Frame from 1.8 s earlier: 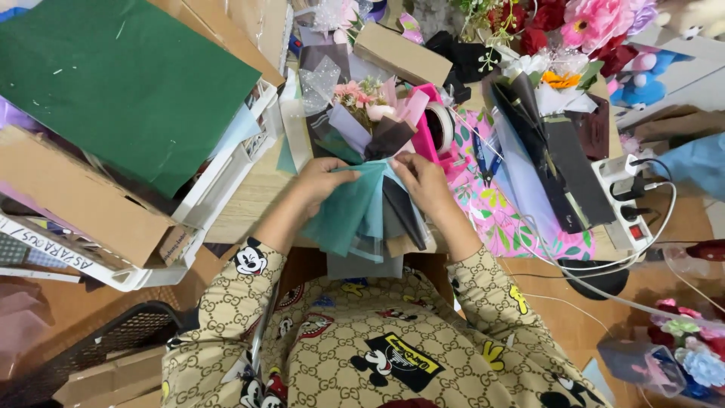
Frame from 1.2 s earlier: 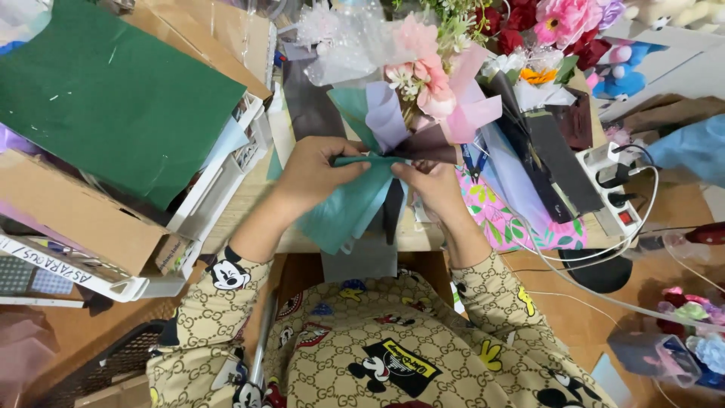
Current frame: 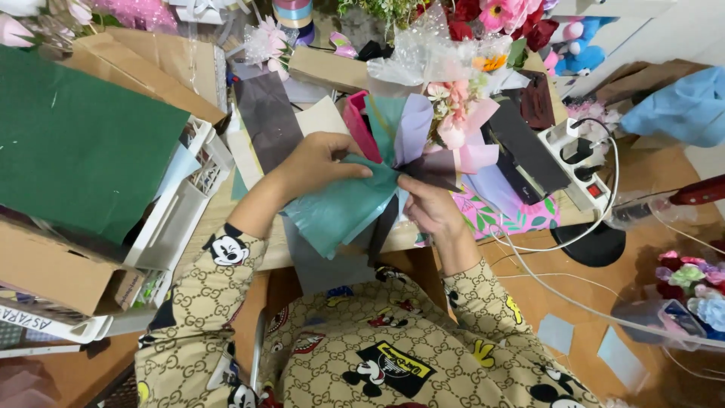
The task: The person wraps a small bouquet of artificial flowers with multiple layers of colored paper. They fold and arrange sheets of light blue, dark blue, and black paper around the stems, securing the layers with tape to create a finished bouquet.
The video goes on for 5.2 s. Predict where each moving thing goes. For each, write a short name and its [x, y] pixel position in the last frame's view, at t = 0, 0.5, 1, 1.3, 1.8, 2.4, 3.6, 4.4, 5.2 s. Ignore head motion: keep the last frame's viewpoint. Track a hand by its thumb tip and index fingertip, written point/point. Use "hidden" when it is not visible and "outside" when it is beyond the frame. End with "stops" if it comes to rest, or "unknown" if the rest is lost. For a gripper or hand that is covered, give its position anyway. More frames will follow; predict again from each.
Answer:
paper-wrapped bouquet of pink flowers: [417, 153] [440, 145] [463, 148] [463, 158] [465, 162] [444, 167] [430, 180] [436, 173] [438, 173]
left hand: [371, 175]/[369, 162] [422, 216]/[415, 181] [432, 189]/[426, 154] [426, 192]/[420, 164] [434, 199]/[423, 157] [415, 192]/[401, 164] [416, 188]/[394, 161] stops
right hand: [388, 168]/[391, 181] [407, 168]/[409, 180] [425, 174]/[424, 188] [430, 191]/[425, 196] [436, 189]/[425, 188] [442, 231]/[451, 236] [399, 144]/[404, 143] [451, 219]/[446, 220] [438, 211]/[432, 202]

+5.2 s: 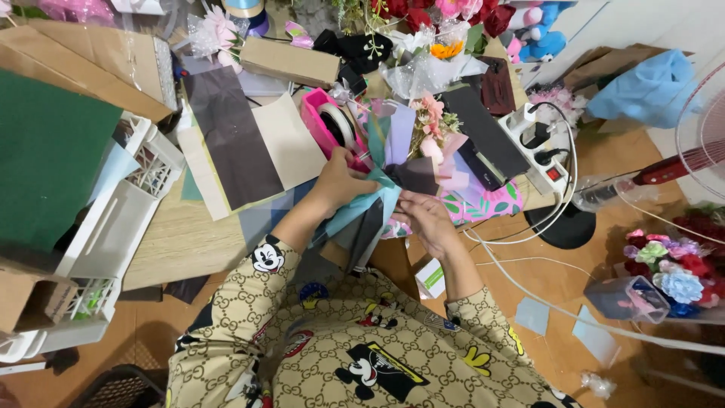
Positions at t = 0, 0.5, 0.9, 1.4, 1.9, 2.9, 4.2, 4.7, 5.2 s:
paper-wrapped bouquet of pink flowers: [399, 164] [398, 159] [405, 160] [416, 155] [425, 177] [430, 180] [430, 184] [413, 183] [409, 169]
pink tape dispenser: [334, 127] [334, 127] [334, 127] [333, 117] [329, 107] [336, 114] [343, 126] stops
left hand: [377, 185]/[354, 159] [378, 187]/[359, 159] [367, 171]/[354, 164] [368, 167]/[354, 151] [366, 148]/[368, 134] [368, 155]/[367, 163] [382, 179]/[379, 188] [383, 177]/[384, 186] [378, 172]/[386, 160]
right hand: [401, 203]/[396, 194] [394, 181]/[386, 189] [397, 178]/[392, 183] [407, 174]/[403, 179] [415, 199]/[412, 205] [432, 201]/[417, 202] [424, 213]/[403, 214] [423, 201]/[404, 200] [402, 192]/[409, 200]

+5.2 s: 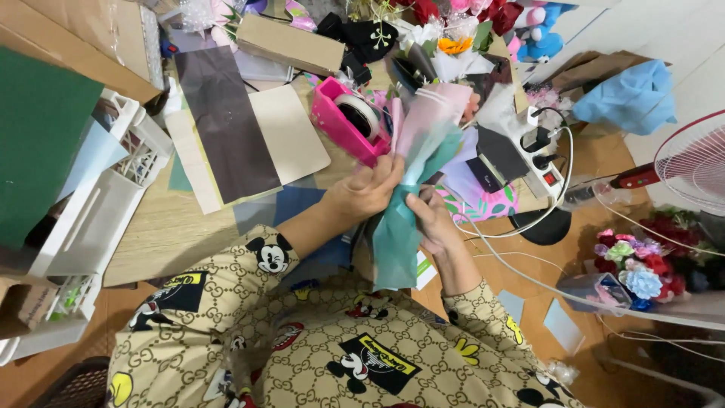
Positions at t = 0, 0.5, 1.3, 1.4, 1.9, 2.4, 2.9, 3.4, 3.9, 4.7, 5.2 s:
paper-wrapped bouquet of pink flowers: [413, 170] [416, 171] [428, 167] [429, 167] [421, 164] [417, 165] [418, 165] [419, 167] [419, 168] [414, 168] [427, 163]
left hand: [387, 175]/[394, 163] [379, 171]/[373, 179] [392, 185]/[386, 192] [388, 183]/[381, 197] [379, 177]/[392, 181] [374, 182]/[382, 186] [382, 184]/[383, 195] [373, 187]/[391, 189] [369, 190]/[389, 190] [357, 184]/[365, 188] [349, 186]/[358, 183]
right hand: [406, 194]/[410, 202] [415, 189]/[431, 169] [416, 193]/[459, 166] [415, 190]/[462, 164] [414, 196]/[463, 173] [405, 190]/[468, 158] [412, 193]/[467, 161] [416, 198]/[466, 170] [410, 197]/[452, 168] [404, 195]/[424, 188] [418, 189]/[443, 174]

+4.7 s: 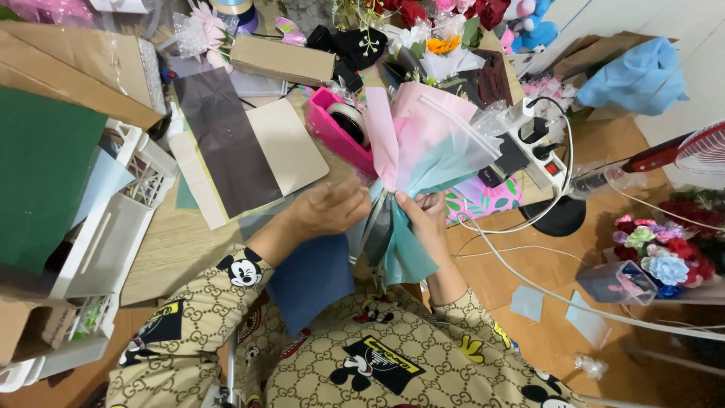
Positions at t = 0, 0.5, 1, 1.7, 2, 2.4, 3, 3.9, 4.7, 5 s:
paper-wrapped bouquet of pink flowers: [413, 170] [428, 163] [446, 142] [470, 81] [508, 66] [479, 69] [422, 94] [312, 116] [156, 108] [146, 152]
dark blue paper sheet: [310, 274] [310, 274] [360, 269] [357, 210] [350, 209] [278, 155] [287, 180] [287, 180] [287, 180] [284, 172]
left hand: [355, 190]/[364, 194] [349, 192]/[358, 189] [397, 204]/[381, 164] [357, 224]/[375, 203] [325, 217]/[348, 197] [261, 165]/[207, 115] [397, 205]/[359, 163] [362, 171]/[339, 128] [190, 116]/[140, 87] [194, 167]/[148, 130]
right hand: [406, 197]/[426, 189] [419, 191]/[443, 173] [406, 177]/[462, 148] [439, 100]/[511, 69] [480, 86]/[544, 66] [444, 102]/[519, 70] [382, 114]/[494, 79] [350, 182]/[428, 114] [327, 156]/[326, 129] [305, 223]/[291, 183]

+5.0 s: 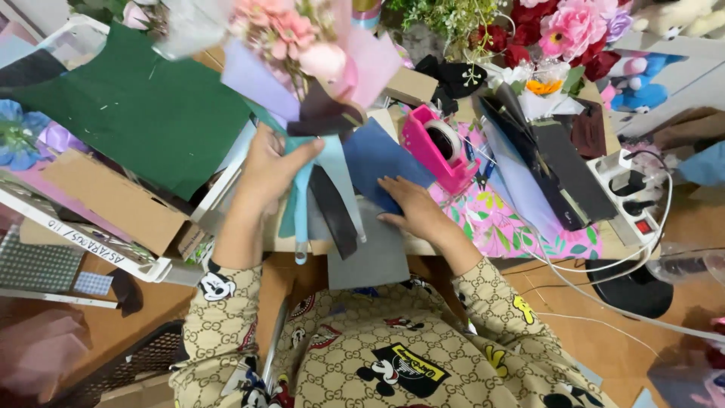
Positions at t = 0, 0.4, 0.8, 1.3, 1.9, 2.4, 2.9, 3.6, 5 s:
paper-wrapped bouquet of pink flowers: [312, 113] [354, 139] [361, 138] [363, 126] [363, 126] [363, 126] [363, 126] [363, 126] [394, 115]
dark blue paper sheet: [383, 164] [418, 178] [455, 196] [407, 185] [441, 193] [439, 186] [421, 170] [432, 182] [414, 198]
left hand: [322, 140]/[296, 107] [365, 154]/[344, 141] [356, 170]/[325, 155] [429, 182]/[388, 135] [419, 169]/[428, 176] [423, 158]/[417, 138] [403, 145]/[411, 129] [394, 139]/[388, 153] [388, 157]/[374, 140]
right hand: [382, 218]/[378, 180] [457, 199]/[457, 180] [495, 188]/[521, 156] [429, 218]/[458, 152] [435, 171]/[442, 142] [433, 170]/[435, 147] [428, 147]/[428, 124] [412, 144]/[409, 145] [408, 161]/[414, 168]

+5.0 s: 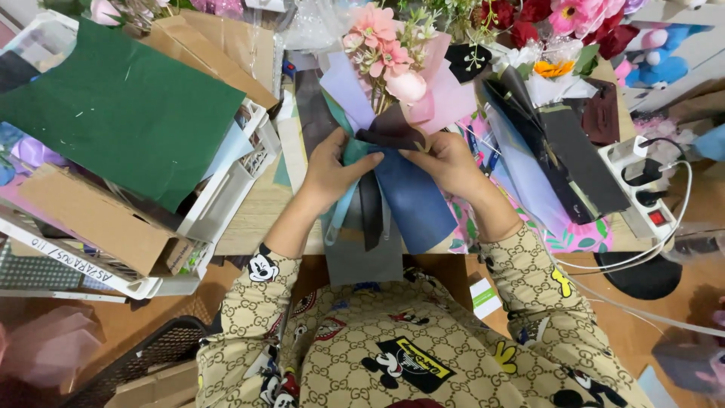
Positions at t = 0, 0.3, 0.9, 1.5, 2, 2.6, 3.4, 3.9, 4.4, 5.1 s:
paper-wrapped bouquet of pink flowers: [383, 122] [388, 130] [390, 135] [408, 138] [430, 139] [475, 146] [409, 124] [438, 165] [376, 160] [395, 176]
dark blue paper sheet: [412, 198] [422, 203] [418, 203] [429, 209] [440, 214] [445, 226] [434, 201] [420, 246] [444, 206] [464, 200]
left hand: [384, 154]/[369, 135] [387, 166]/[373, 141] [388, 166]/[373, 136] [392, 168]/[380, 143] [419, 166]/[409, 143] [429, 179]/[429, 155] [386, 166]/[379, 155] [426, 201]/[421, 186] [395, 190]/[390, 173] [419, 189]/[413, 170]
right hand: [406, 155]/[413, 162] [406, 154]/[408, 150] [413, 149]/[432, 135] [400, 177]/[416, 157] [409, 179]/[416, 164] [500, 175]/[507, 162] [434, 177]/[454, 159] [511, 178]/[525, 162] [450, 155]/[453, 156] [431, 158]/[439, 163]

